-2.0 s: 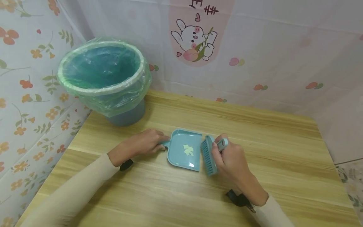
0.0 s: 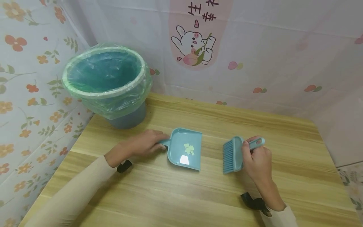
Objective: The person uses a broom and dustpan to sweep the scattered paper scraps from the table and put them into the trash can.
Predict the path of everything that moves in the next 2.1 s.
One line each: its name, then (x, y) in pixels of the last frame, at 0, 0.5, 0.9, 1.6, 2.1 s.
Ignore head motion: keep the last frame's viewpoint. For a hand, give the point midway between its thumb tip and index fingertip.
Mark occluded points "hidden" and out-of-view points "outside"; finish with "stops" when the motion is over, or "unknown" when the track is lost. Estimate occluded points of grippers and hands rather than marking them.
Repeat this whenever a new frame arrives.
light blue dustpan: (185, 149) (184, 141) (183, 132) (173, 107) (161, 83)
pile of pale paper scraps: (189, 149) (189, 142) (189, 133) (180, 109) (169, 85)
left hand: (169, 144) (166, 137) (164, 129) (150, 106) (133, 85)

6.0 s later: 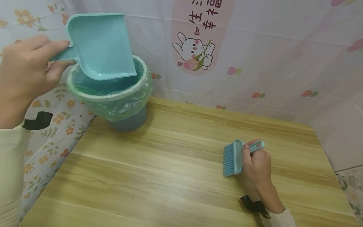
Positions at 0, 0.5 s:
light blue dustpan: (102, 47) (117, 63)
left hand: (72, 50) (86, 72)

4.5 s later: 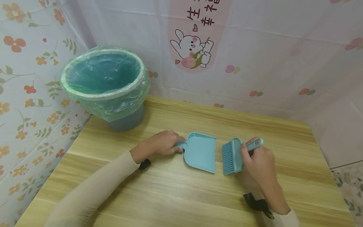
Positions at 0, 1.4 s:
small blue hand broom: (237, 154) (205, 153)
right hand: (248, 147) (207, 160)

